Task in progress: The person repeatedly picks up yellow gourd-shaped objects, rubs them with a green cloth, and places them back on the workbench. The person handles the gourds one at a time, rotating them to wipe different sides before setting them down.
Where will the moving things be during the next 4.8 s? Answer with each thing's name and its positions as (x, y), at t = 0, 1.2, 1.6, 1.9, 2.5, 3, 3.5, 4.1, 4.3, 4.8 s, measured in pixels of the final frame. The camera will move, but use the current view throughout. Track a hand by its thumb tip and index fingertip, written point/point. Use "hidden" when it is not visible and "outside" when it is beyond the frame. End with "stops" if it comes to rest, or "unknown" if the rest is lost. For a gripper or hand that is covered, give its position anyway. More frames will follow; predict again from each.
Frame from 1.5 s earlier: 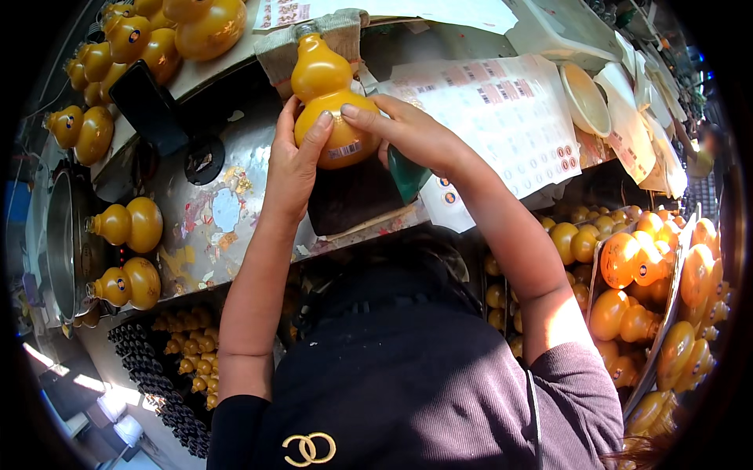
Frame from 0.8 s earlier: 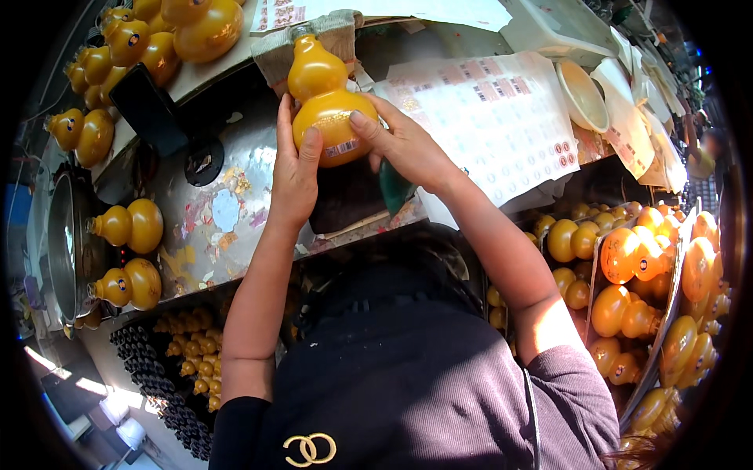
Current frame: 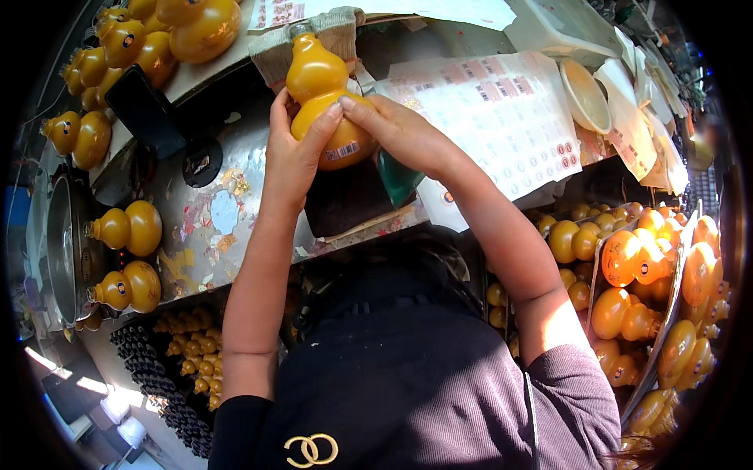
green plastic scraper: (399, 176) (389, 138) (340, 170) (335, 180) (367, 107) (334, 164) (488, 204) (545, 186) (556, 199) (433, 102)
left hand: (331, 106)/(302, 86) (293, 107)/(292, 84) (289, 104)/(293, 84) (289, 104)/(300, 86) (314, 110)/(293, 87) (285, 109)/(290, 89) (320, 155)/(279, 103) (325, 162)/(285, 111) (347, 163)/(301, 102) (339, 172)/(308, 103)
right hand: (345, 106)/(352, 116) (383, 138)/(398, 122) (360, 186)/(336, 173) (354, 180)/(335, 159) (356, 107)/(379, 78) (362, 184)/(337, 180) (505, 162)/(485, 182) (558, 165)/(556, 167) (568, 173)/(567, 172) (360, 71)/(361, 73)

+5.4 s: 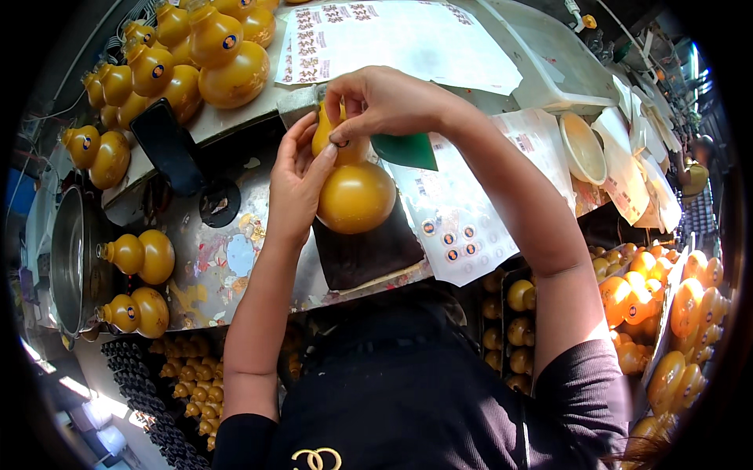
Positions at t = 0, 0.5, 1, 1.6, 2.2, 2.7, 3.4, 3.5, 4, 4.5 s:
green plastic scraper: (407, 149) (407, 185) (405, 186) (402, 183) (399, 177) (408, 186) (401, 187) (402, 188) (400, 196) (403, 189)
left hand: (333, 145)/(317, 114) (334, 137)/(321, 117) (328, 134)/(321, 120) (329, 134)/(322, 119) (326, 120)/(327, 120) (331, 135)/(326, 122) (327, 125)/(336, 123) (325, 127)/(336, 123) (323, 131)/(335, 126) (318, 134)/(335, 126)
right hand: (338, 136)/(343, 123) (348, 136)/(362, 139) (350, 131)/(356, 136) (346, 134)/(356, 142) (340, 123)/(356, 142) (347, 139)/(358, 141) (342, 127)/(356, 148) (343, 127)/(356, 148) (342, 132)/(364, 146) (349, 129)/(358, 150)

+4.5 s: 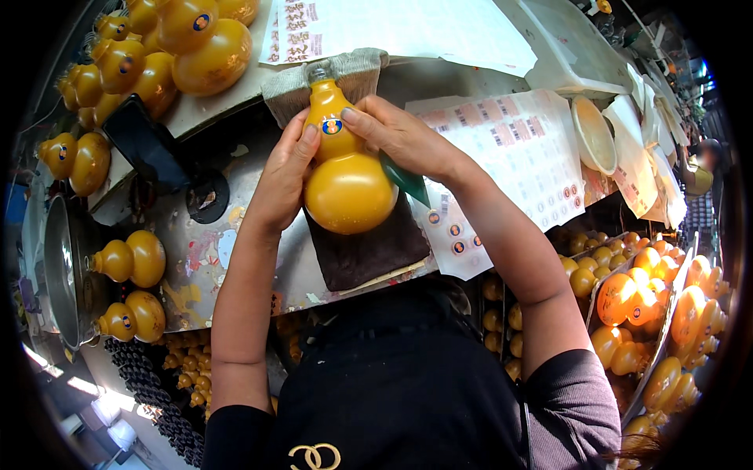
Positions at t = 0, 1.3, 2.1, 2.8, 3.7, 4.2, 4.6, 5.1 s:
green plastic scraper: (407, 180) (403, 184) (334, 84) (358, 111) (352, 158) (451, 67) (498, 196) (474, 38)
left hand: (309, 121)/(328, 108) (313, 119)/(333, 111) (342, 141)/(334, 111) (303, 106)/(333, 107) (314, 108)/(340, 111) (347, 140)/(338, 119) (280, 214)/(264, 176) (272, 233)/(249, 196)
right hand: (345, 113)/(355, 134) (341, 118)/(349, 125) (334, 92)/(327, 68) (355, 112)/(363, 93) (380, 160)/(367, 160) (465, 19)/(449, 37) (481, 151)/(469, 146) (482, 7)/(474, 2)

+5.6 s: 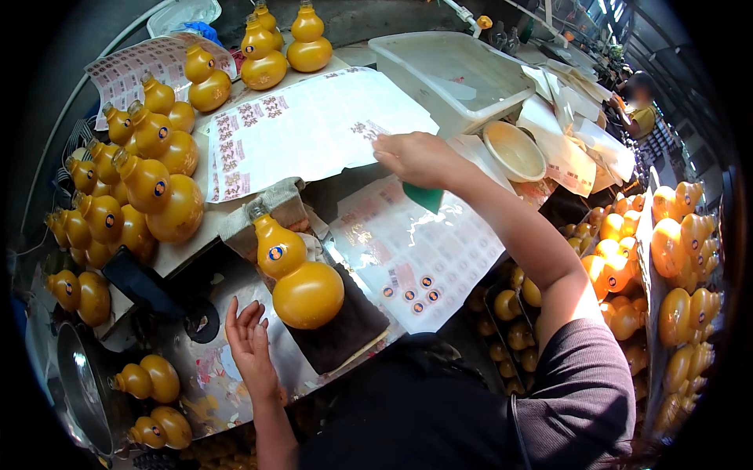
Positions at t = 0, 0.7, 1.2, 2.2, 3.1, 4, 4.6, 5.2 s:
green plastic scraper: (424, 195) (415, 241) (406, 284) (384, 303) (381, 306) (380, 306) (382, 307) (382, 311)
gold lettering decal: (366, 130) (383, 148) (364, 229) (305, 277) stops
left hand: (259, 324)/(234, 300) (272, 333)/(243, 306) (320, 317)/(272, 280) (299, 297)/(275, 263) (293, 299)/(275, 264) (297, 304)/(275, 266) (296, 305)/(276, 266) (308, 307)/(277, 264)
right hand: (380, 150)/(387, 152) (403, 159)/(401, 156) (374, 229)/(385, 226) (329, 281)/(325, 265) (328, 283)/(324, 260) (327, 278)/(324, 260) (329, 283)/(325, 259) (330, 292)/(326, 257)

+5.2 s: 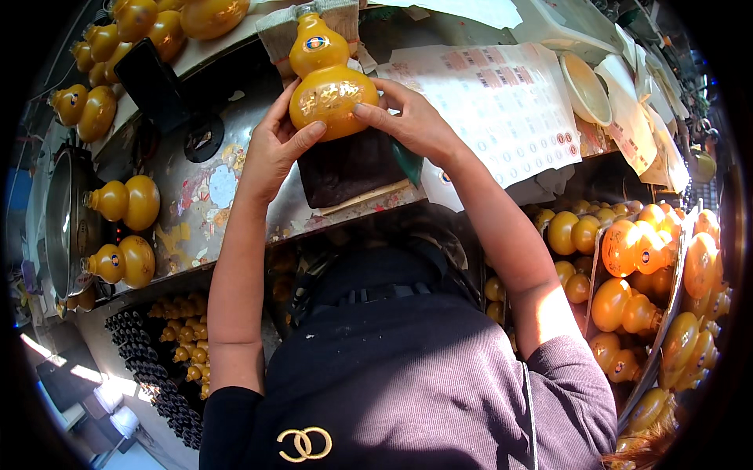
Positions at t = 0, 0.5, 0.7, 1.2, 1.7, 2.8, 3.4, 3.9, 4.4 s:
green plastic scraper: (407, 161) (408, 158) (406, 153) (366, 139) (397, 132) (399, 128) (395, 124) (409, 136) (396, 144)
left hand: (324, 123)/(304, 81) (318, 121)/(301, 83) (316, 120)/(301, 83) (314, 112)/(306, 81) (312, 112)/(305, 85) (317, 94)/(309, 80) (288, 91)/(305, 79) (287, 99)/(303, 84) (290, 88)/(317, 85)
right hand: (356, 111)/(361, 89) (359, 103)/(360, 89) (373, 88)/(369, 92) (366, 136)/(381, 121) (402, 116)/(408, 115) (351, 83)/(359, 92) (367, 74)/(360, 93) (377, 80)/(359, 101) (357, 72)/(346, 93)

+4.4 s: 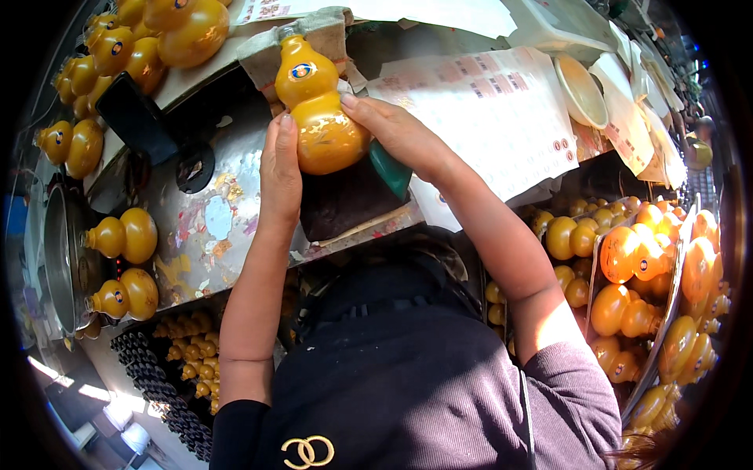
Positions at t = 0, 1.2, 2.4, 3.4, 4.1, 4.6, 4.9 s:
green plastic scraper: (391, 169) (394, 170) (342, 82) (398, 118) (290, 200) (312, 86) (333, 94)
left hand: (278, 118)/(305, 109) (271, 124)/(302, 108) (284, 110)/(285, 91) (277, 108)/(304, 98) (289, 102)/(309, 95) (281, 127)/(288, 103) (285, 130)/(291, 105)
right hand: (347, 98)/(336, 117) (348, 105)/(337, 117) (341, 86)/(348, 55) (392, 121)/(414, 95) (316, 200)/(286, 190) (307, 93)/(291, 65) (329, 98)/(314, 66)

